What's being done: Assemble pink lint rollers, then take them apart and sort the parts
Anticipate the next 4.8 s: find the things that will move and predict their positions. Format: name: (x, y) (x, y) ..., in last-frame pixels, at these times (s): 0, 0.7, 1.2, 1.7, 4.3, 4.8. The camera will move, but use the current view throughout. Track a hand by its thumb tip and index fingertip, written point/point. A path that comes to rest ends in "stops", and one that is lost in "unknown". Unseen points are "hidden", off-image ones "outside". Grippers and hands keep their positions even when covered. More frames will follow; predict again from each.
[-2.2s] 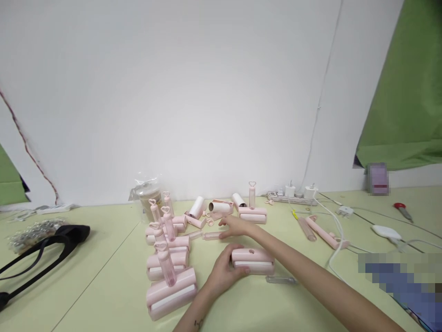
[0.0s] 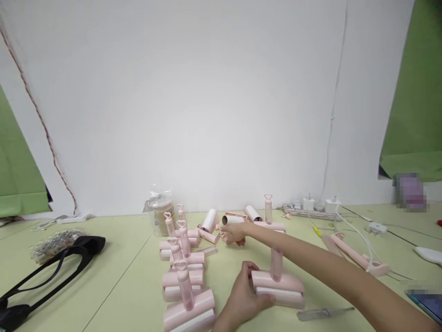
pink lint roller head: (278, 289) (278, 287) (290, 293) (289, 292) (294, 291) (289, 289)
pink heart-loop handle cap: (222, 234) (260, 246) (282, 236) (277, 239) (281, 242) (276, 243)
left hand: (272, 302)/(259, 274) (269, 289)/(250, 256) (289, 251)/(282, 262) (289, 251)/(280, 264) unknown
right hand: (223, 241)/(221, 239) (255, 238)/(252, 234) (278, 239)/(272, 240) (273, 245)/(268, 246) (267, 242)/(255, 251) (267, 249)/(257, 255)

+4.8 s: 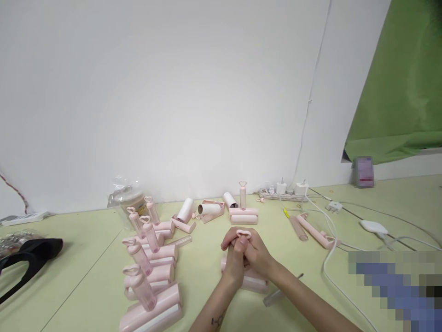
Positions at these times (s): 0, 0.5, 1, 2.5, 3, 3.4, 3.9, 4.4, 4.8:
pink lint roller head: (251, 280) (254, 283) (250, 272) (255, 230) stops
translucent pink roller handle: (245, 252) (244, 248) (244, 244) (252, 209) stops
pink heart-loop handle cap: (244, 234) (243, 236) (245, 224) (253, 195) stops
white adhesive paper roll: (209, 209) (209, 209) (209, 209) (246, 244) (271, 252) (279, 246) (273, 257) (262, 267) (260, 299)
translucent pink roller cover: (211, 217) (211, 217) (211, 217) (232, 250) (255, 237) (231, 247) (235, 255) (248, 262) (248, 262)
round pink roll end cap: hidden hidden hidden hidden hidden hidden hidden (247, 268) (226, 254)
left hand: (244, 235)/(246, 241) (240, 235)/(244, 242) (229, 226)/(238, 228) (240, 250)/(231, 242) (259, 232)/(250, 225) (231, 243)/(210, 230) (237, 259)/(219, 239) (251, 278)/(252, 257) (225, 253)/(223, 237)
right hand: (234, 241)/(223, 248) (232, 241)/(220, 243) (240, 233)/(240, 234) (240, 238)/(230, 239) (273, 236)/(259, 241) (280, 233)/(269, 234) (272, 238)/(257, 241) (262, 246)/(252, 256) (251, 266)/(237, 285)

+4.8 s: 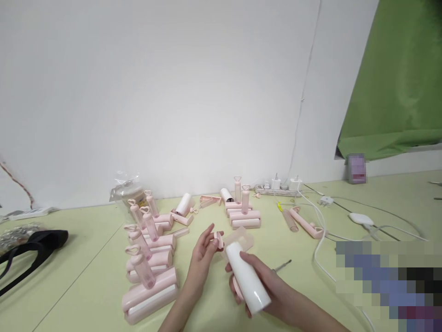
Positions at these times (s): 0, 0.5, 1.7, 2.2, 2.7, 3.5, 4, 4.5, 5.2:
white adhesive paper roll: (247, 278) (248, 283) (230, 260) (237, 271) (214, 269) (215, 269) (220, 271) (225, 273) (242, 295)
round pink roll end cap: (218, 241) (229, 248) hidden hidden hidden hidden hidden hidden hidden
round pink roll end cap: (237, 289) (237, 296) (245, 278) (245, 285) (215, 296) (216, 299) (226, 301) (236, 304) hidden
pink roller frame: (182, 219) (182, 219) (182, 219) (182, 219) (182, 219) (205, 201) (234, 263) (239, 271) (256, 300)
left hand: (217, 239)/(217, 226) (231, 252)/(237, 242) (213, 242)/(220, 251) (222, 249)/(228, 258) (208, 239)/(219, 242) (208, 238)/(219, 240) unknown
right hand: (241, 251)/(228, 267) (237, 255)/(228, 281) (241, 280)/(235, 275) (238, 282)/(231, 264) (211, 218)/(200, 218) (211, 202)/(206, 207) (239, 267)/(232, 268) (242, 280)/(235, 267) (262, 306)/(255, 291)

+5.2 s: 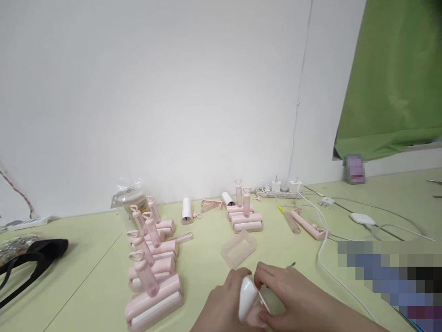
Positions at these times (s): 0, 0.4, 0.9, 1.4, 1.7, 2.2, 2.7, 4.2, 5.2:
white adhesive paper roll: (247, 298) (256, 326) (249, 323) (242, 317) (233, 283) (252, 261) (246, 256) (247, 266) (247, 270)
translucent pink roller cover: (238, 249) (238, 249) (238, 249) (238, 249) (238, 249) (238, 249) (245, 272) (239, 275) (248, 270)
pink roller frame: (262, 302) (272, 331) (265, 316) (257, 309) (246, 276) (261, 251) (243, 244) (246, 255) (246, 260)
translucent pink roller handle: (184, 238) (184, 238) (184, 238) (184, 238) (184, 238) (184, 238) (184, 238) (214, 220) (250, 243)
left hand: outside/(250, 276) outside/(265, 309) outside/(259, 317) outside/(248, 300) (245, 296)/(236, 257) (236, 257)/(220, 231) (236, 275)/(226, 245) (235, 277)/(230, 250) (234, 271)/(229, 248)
right hand: (268, 308)/(260, 294) outside/(271, 330) (278, 325)/(271, 326) (269, 324)/(264, 313) (255, 292)/(240, 271) (260, 253)/(256, 242) (246, 249)/(240, 243) (217, 226)/(217, 218) (253, 235)/(251, 235)

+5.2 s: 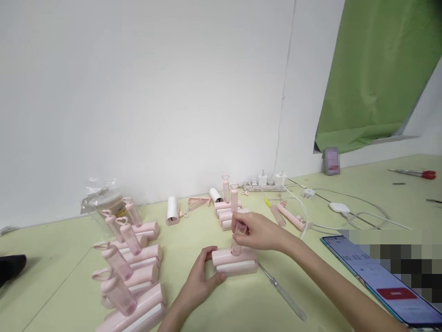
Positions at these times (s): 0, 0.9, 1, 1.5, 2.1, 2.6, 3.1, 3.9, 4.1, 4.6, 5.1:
white adhesive paper roll: (235, 267) (236, 262) (236, 260) (236, 263) (234, 257) (235, 261) (233, 265) (240, 269) (241, 268) (242, 267) (245, 266)
translucent pink roller cover: (236, 272) (236, 268) (236, 267) (236, 269) (235, 262) (235, 267) (234, 271) (240, 276) (241, 274) (242, 273) (245, 271)
pink roller frame: (234, 256) (235, 252) (234, 249) (235, 252) (232, 247) (231, 250) (228, 255) (241, 255) stops
translucent pink roller handle: (238, 240) (233, 236) (234, 235) (232, 239) (230, 229) (233, 243) (234, 242) (236, 239) (236, 240) (233, 237) (234, 234)
pink heart-loop handle cap: (184, 215) (184, 215) (184, 215) (184, 215) (184, 215) (184, 215) (199, 214) (238, 212) (238, 218) (231, 217) (232, 215)
left hand: (222, 270)/(217, 246) (223, 272)/(217, 247) (223, 272)/(217, 247) (223, 274)/(217, 248) (221, 270)/(216, 246) (219, 275)/(218, 247) (218, 274)/(219, 247) (219, 210)/(242, 223) (217, 214)/(241, 231) (218, 213)/(240, 227) (229, 216)/(239, 227)
right hand: (240, 232)/(239, 232) (233, 235)/(235, 235) (235, 238)/(233, 237) (240, 241)/(229, 241) (230, 244)/(216, 210) (175, 210)/(176, 205) unknown

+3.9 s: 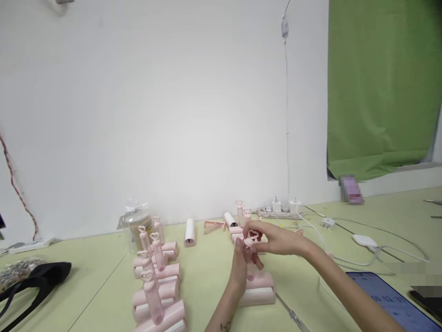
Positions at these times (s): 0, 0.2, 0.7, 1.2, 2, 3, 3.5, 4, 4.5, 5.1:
white adhesive paper roll: (258, 294) (258, 294) (259, 293) (262, 292) (261, 290) (261, 293) (257, 289) (256, 282) (253, 261) (253, 261)
translucent pink roller cover: (258, 301) (259, 300) (260, 300) (262, 298) (262, 298) (262, 299) (258, 296) (256, 289) (253, 267) (253, 267)
pink roller frame: (258, 280) (258, 282) (258, 281) (260, 280) (257, 281) (259, 281) (257, 278) (253, 271) (251, 252) (251, 252)
translucent pink roller handle: (251, 261) (252, 263) (249, 260) (250, 257) (246, 254) (249, 256) (250, 257) (246, 253) (249, 236) (249, 236)
pink heart-loop handle cap: (253, 236) (253, 241) (246, 240) (247, 238) (245, 240) (246, 241) (246, 241) (241, 234) (246, 219) (246, 219)
pink roller frame: (309, 246) (309, 246) (309, 246) (309, 246) (309, 246) (309, 246) (309, 246) (313, 249) (317, 252) (300, 263)
translucent pink roller handle: (296, 244) (296, 244) (296, 244) (296, 244) (296, 244) (296, 244) (296, 244) (296, 244) (290, 240) (280, 255)
left hand: (236, 233)/(257, 248) (234, 237)/(257, 256) (235, 236)/(256, 252) (244, 239)/(255, 252) (245, 241)/(253, 254) (243, 239)/(248, 260) (260, 256)/(254, 265) (251, 285)/(248, 269) (230, 232)/(228, 224) (229, 214)/(225, 212)
right hand: (254, 247)/(247, 241) (252, 250)/(244, 242) (244, 244)/(245, 250) (244, 243)/(245, 245) (245, 245)/(247, 247) (236, 243)/(226, 255) (249, 248)/(236, 229) (287, 226)/(288, 223) (292, 241)/(294, 236) (287, 266)/(281, 248)

